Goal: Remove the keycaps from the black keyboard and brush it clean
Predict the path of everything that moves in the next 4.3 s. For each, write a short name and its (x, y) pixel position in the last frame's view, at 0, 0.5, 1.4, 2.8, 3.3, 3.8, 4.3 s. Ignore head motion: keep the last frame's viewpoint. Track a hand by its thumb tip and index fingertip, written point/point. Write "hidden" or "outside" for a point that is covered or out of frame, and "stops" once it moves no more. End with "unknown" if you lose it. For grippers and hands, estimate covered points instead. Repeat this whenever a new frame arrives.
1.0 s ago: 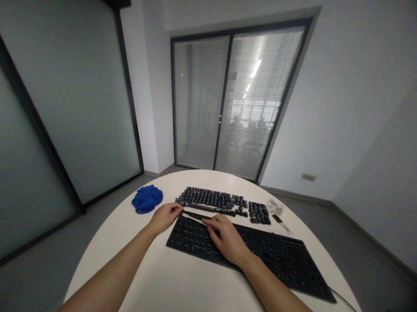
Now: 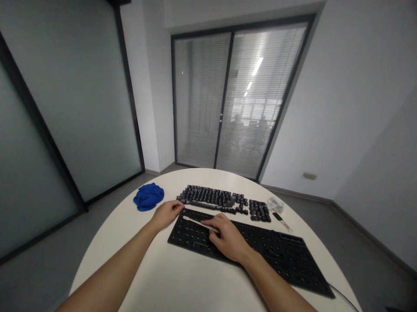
small cream-colored brush: (200, 224) (208, 218) (205, 224) (204, 222) (204, 223) (204, 221) (207, 217)
right hand: (213, 232)/(201, 222) (216, 227)/(207, 217) (218, 231)/(206, 222) (213, 226)/(206, 222) (212, 228)/(205, 223) (212, 226)/(206, 221) (213, 223)/(207, 218)

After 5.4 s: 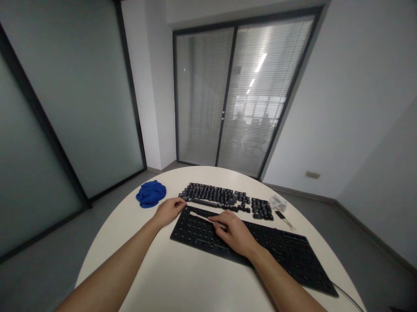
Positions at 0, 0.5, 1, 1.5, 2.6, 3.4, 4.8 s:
small cream-colored brush: (207, 220) (204, 223) (204, 226) (203, 230) (197, 230) (199, 235) (193, 234)
right hand: (215, 225)/(208, 220) (214, 228)/(206, 223) (215, 232)/(205, 227) (216, 235)/(204, 230) (208, 237)/(198, 232) (212, 240)/(202, 238) (204, 241)/(196, 236)

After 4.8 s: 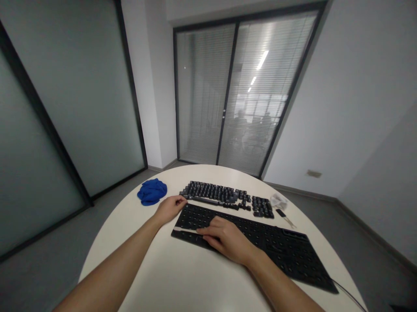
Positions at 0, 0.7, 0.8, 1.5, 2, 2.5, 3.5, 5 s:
small cream-colored brush: (194, 231) (198, 232) (199, 234) (201, 231) (206, 228) (208, 225) (208, 221) (193, 238)
right hand: (205, 238)/(196, 234) (211, 238)/(200, 236) (212, 239)/(201, 236) (214, 236)/(204, 234) (219, 233)/(209, 230) (222, 231)/(208, 226) (220, 226)/(210, 220) (209, 239)/(195, 236)

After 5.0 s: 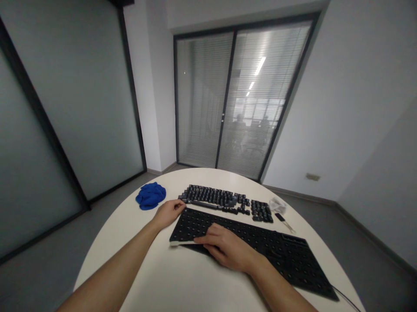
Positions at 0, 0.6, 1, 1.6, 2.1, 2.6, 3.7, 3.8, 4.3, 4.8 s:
small cream-colored brush: (192, 243) (192, 241) (208, 218) (202, 223) (208, 218) (196, 244) (211, 218) (212, 217) (202, 232) (204, 229)
right hand: (208, 244)/(194, 240) (207, 243)/(195, 239) (218, 224)/(210, 219) (213, 229)/(204, 222) (216, 223)/(209, 219) (209, 246)/(200, 243) (219, 224)/(211, 219) (220, 223)/(213, 218) (215, 236)/(206, 231) (218, 234)/(208, 229)

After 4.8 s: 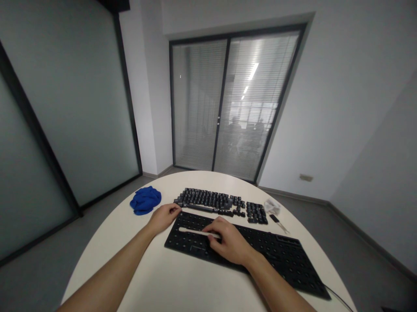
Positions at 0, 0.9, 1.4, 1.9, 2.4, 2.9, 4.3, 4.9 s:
small cream-colored brush: (199, 232) (198, 236) (205, 224) (195, 234) (186, 237) (181, 243) (197, 222) (196, 222)
right hand: (213, 238)/(203, 233) (212, 239)/(202, 235) (215, 229)/(208, 224) (206, 238)/(197, 235) (200, 246)/(187, 239) (197, 249)/(182, 245) (209, 229)/(198, 219) (209, 228)/(199, 222)

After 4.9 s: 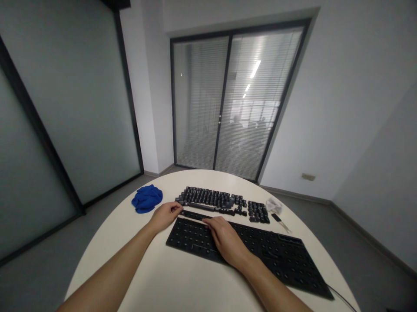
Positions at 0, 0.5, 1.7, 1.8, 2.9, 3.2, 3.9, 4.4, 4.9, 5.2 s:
small cream-colored brush: (197, 221) (197, 224) (192, 237) (192, 237) (204, 220) (204, 219) (204, 221) (203, 223) (204, 225) (204, 228)
right hand: (210, 227)/(201, 220) (211, 228)/(201, 223) (209, 237)/(199, 235) (209, 238)/(199, 236) (215, 223)/(207, 217) (215, 223)/(206, 217) (216, 222)/(207, 219) (217, 224)/(208, 220) (218, 225)/(210, 223) (217, 225)/(211, 225)

